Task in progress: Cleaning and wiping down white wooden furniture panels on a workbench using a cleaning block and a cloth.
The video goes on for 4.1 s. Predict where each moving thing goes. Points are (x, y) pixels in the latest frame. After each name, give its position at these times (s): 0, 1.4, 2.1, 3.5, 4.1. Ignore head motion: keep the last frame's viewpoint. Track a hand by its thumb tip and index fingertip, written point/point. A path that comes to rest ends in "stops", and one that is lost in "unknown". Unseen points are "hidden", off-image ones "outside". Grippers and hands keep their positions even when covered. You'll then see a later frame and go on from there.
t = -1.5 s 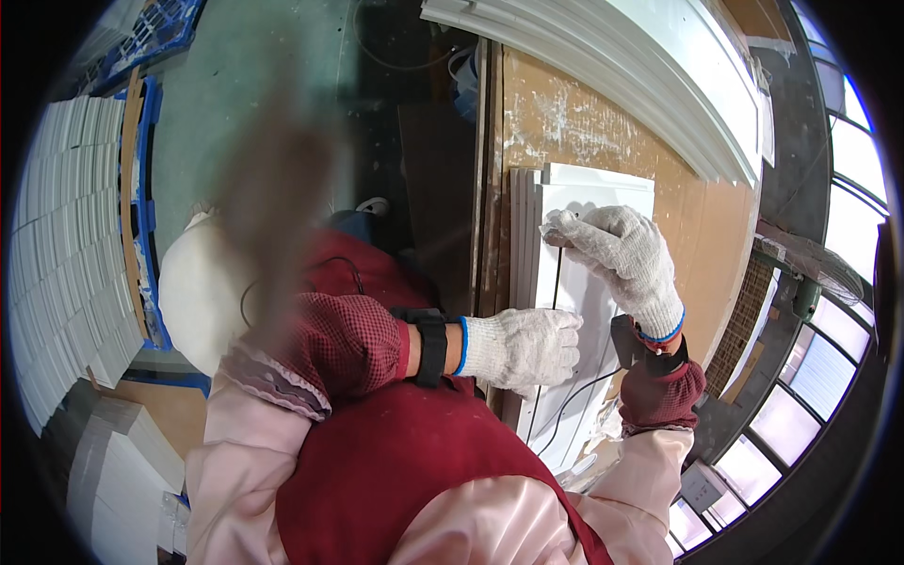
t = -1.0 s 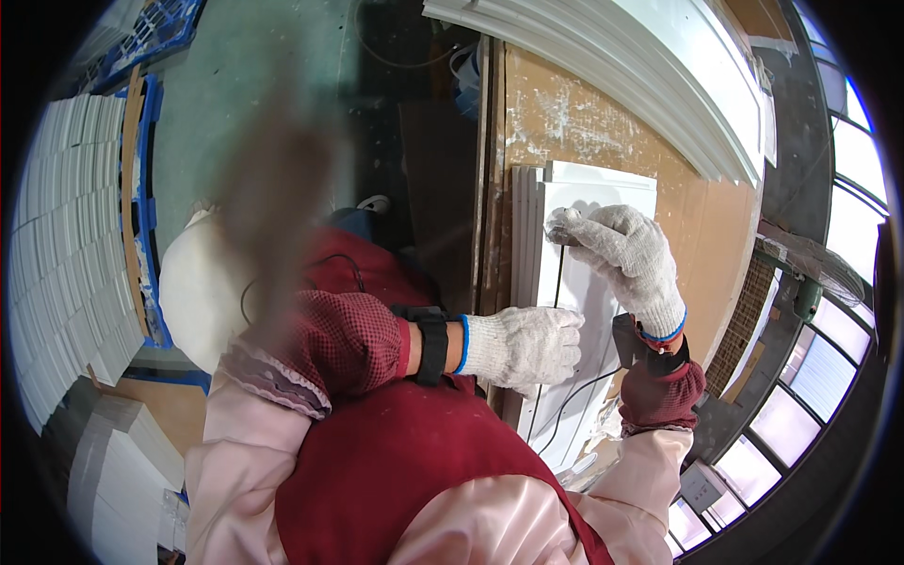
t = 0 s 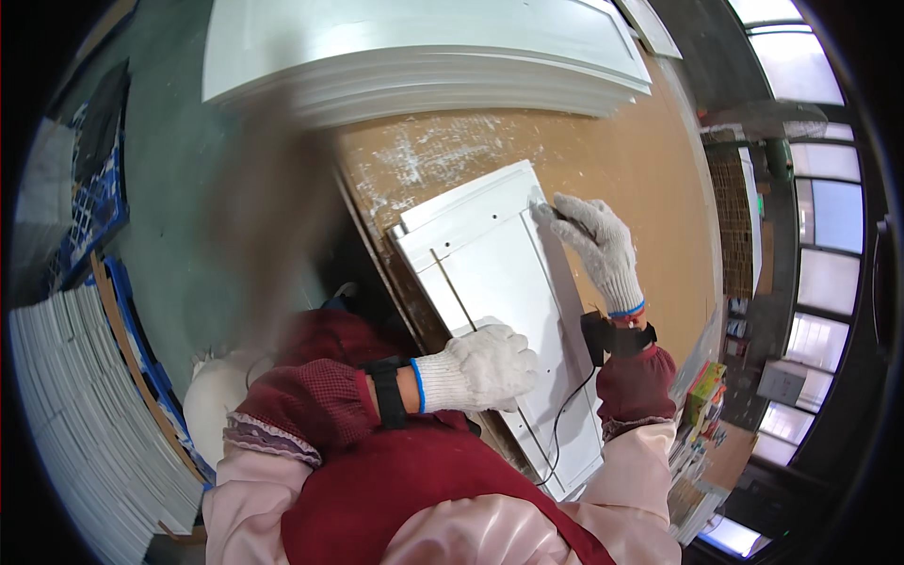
small flat metal scraper: (559, 215) (544, 190) (545, 188) (542, 194) (589, 266)
right hand: (555, 226)/(558, 203) (549, 199)/(550, 178) (548, 200)/(552, 180) (545, 207)/(552, 186) (585, 278)/(591, 257)

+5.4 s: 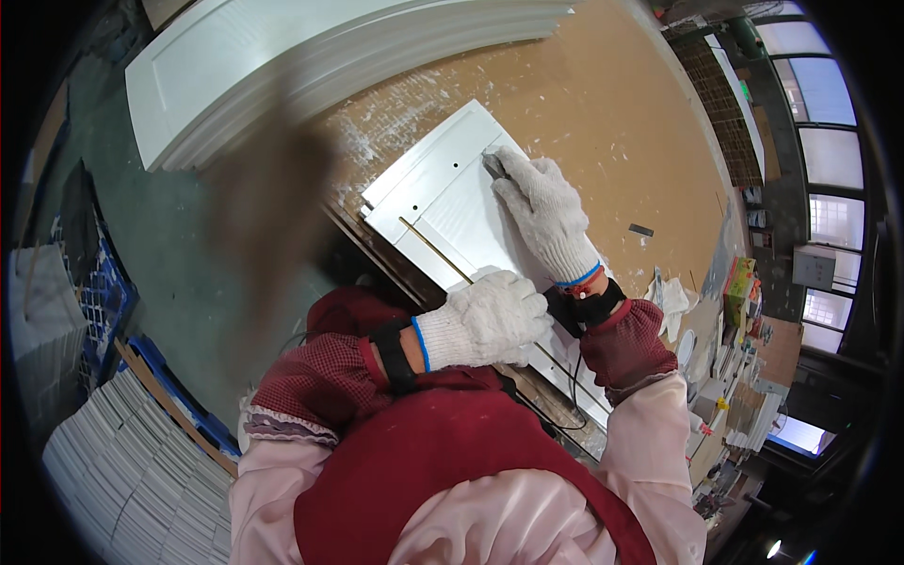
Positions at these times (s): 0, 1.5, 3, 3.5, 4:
white grooved wooden panel: (516, 268) (548, 312) (534, 273) stops
small flat metal scraper: (494, 167) (619, 432) hidden hidden hidden
left hand: (512, 358)/(536, 323) (497, 315)/(504, 294) (405, 224)/(352, 225) (362, 192)/(368, 225) (393, 230)/(350, 228)
right hand: (500, 187)/(497, 161) (599, 429)/(610, 423) (538, 332)/(546, 316) stops

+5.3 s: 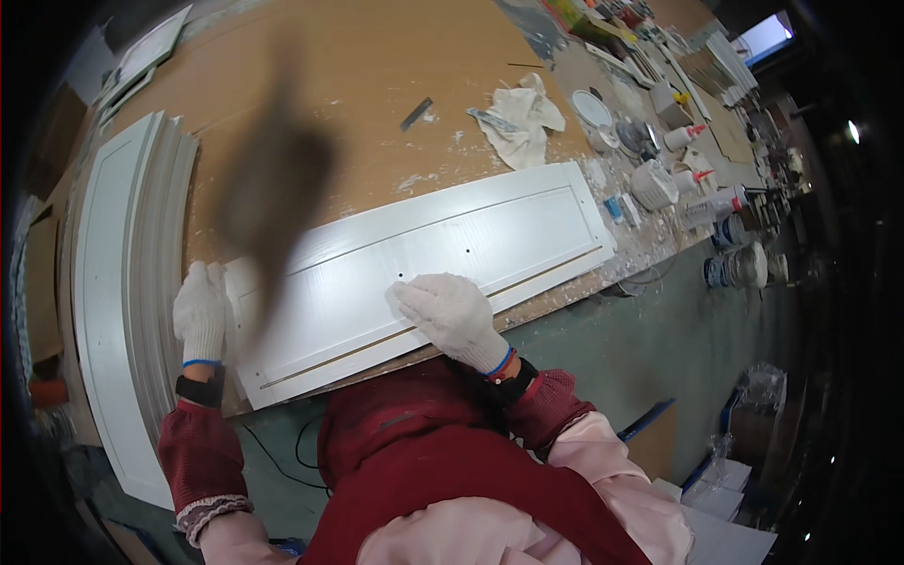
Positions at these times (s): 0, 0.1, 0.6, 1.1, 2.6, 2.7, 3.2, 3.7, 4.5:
white grooved wooden panel: (404, 273) (407, 273) (420, 265) (451, 256) (458, 250) (456, 256) (471, 253) (476, 249) (480, 246)
small blue cleaning block: (613, 208) (613, 208) (613, 208) (613, 208) (613, 208) (613, 208) (613, 208) (617, 180) (620, 140)
left hand: (212, 267)/(200, 279) (212, 266)/(200, 279) (189, 269)/(190, 291) (448, 353)/(440, 298) (496, 323)/(486, 273) (493, 329)/(483, 276) (495, 319)/(487, 277) (504, 320)/(498, 272) (517, 316)/(505, 271)
right hand: (403, 310)/(396, 290) (405, 309)/(397, 290) (399, 301)/(404, 293) (586, 278)/(589, 264) (580, 172)/(572, 166) (582, 154)/(576, 148) (623, 224)/(620, 216) (600, 216)/(592, 193) (613, 138)/(619, 129)

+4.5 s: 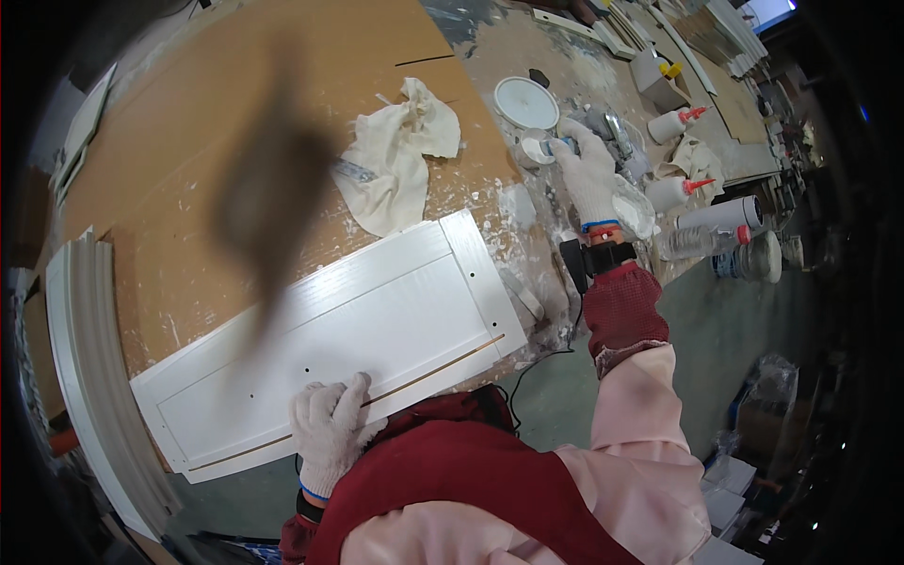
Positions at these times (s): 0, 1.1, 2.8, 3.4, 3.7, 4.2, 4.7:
small blue cleaning block: (561, 145) (594, 239) (556, 348) (548, 351) (549, 352) (539, 355) (556, 322)
right hand: (551, 142)/(564, 125) (593, 239)/(597, 219) (543, 350)/(560, 330) (533, 353)/(556, 334) (533, 352)/(554, 335) (530, 353)/(546, 335) (551, 323)/(561, 303)

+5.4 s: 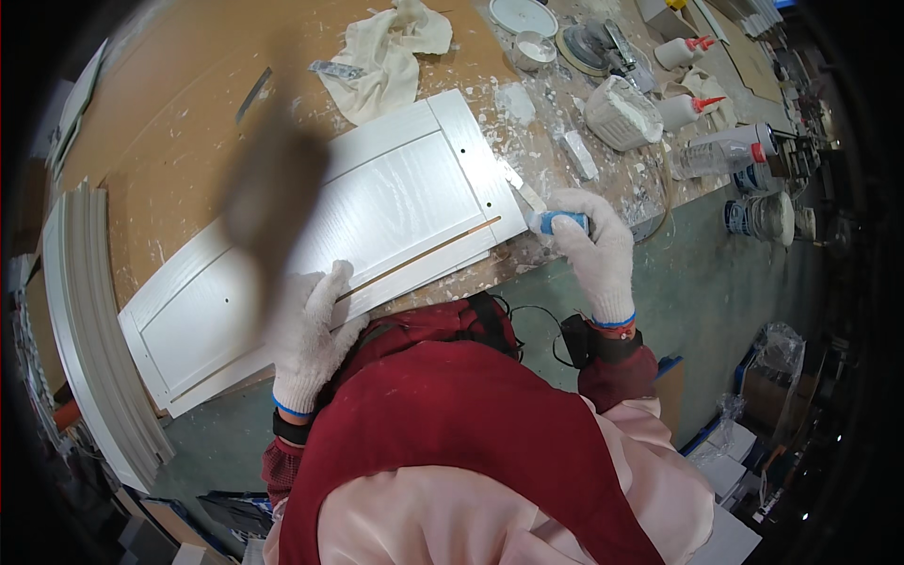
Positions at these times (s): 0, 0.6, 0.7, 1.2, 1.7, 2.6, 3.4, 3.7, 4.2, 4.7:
white grooved wooden panel: (328, 250) (327, 249) (328, 249) (326, 250) (327, 250) (323, 249) (314, 248) (314, 248) (309, 251) (307, 253)
small blue cleaning block: (562, 223) (535, 247) (525, 253) (523, 256) (534, 261) (520, 210) (517, 201) (515, 150) (470, 101) (465, 101)
right hand: (552, 221)/(555, 204) (524, 253)/(533, 226) (513, 258)/(524, 230) (510, 261)/(523, 234) (523, 261)/(536, 238) (511, 212)/(521, 185) (506, 205)/(513, 177) (507, 156)/(506, 128) (457, 110)/(457, 82) (450, 104)/(452, 82)

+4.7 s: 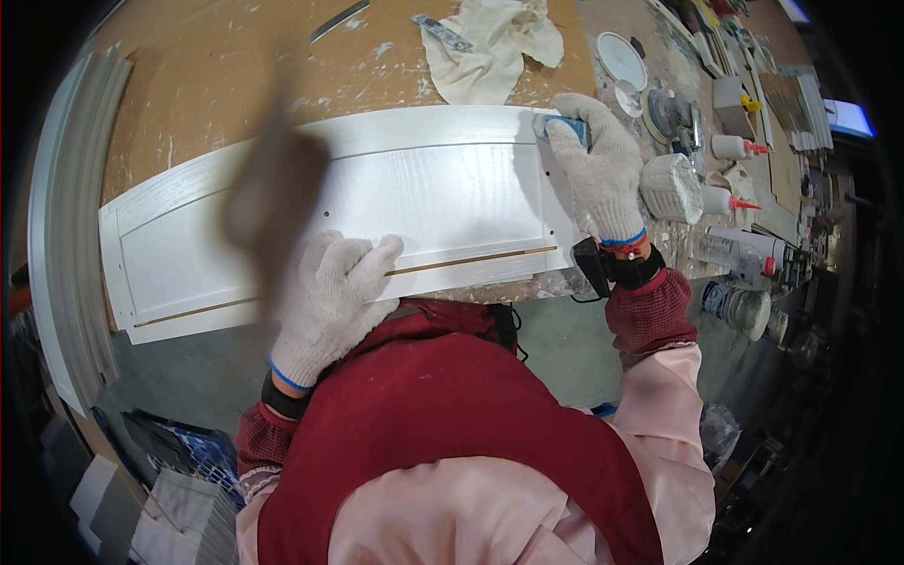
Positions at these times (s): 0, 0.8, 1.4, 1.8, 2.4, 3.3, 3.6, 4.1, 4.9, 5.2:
small blue cleaning block: (565, 129) (564, 134) (563, 140) (566, 155) (568, 163) (568, 199) (569, 199) (569, 198) (569, 179) (571, 211)
right hand: (552, 126)/(559, 104) (552, 131)/(561, 111) (549, 140)/(558, 119) (553, 155)/(559, 134) (556, 166)/(561, 143) (558, 200)/(562, 178) (558, 199)/(566, 176) (560, 199)/(565, 176) (557, 182)/(563, 158) (561, 211)/(566, 186)

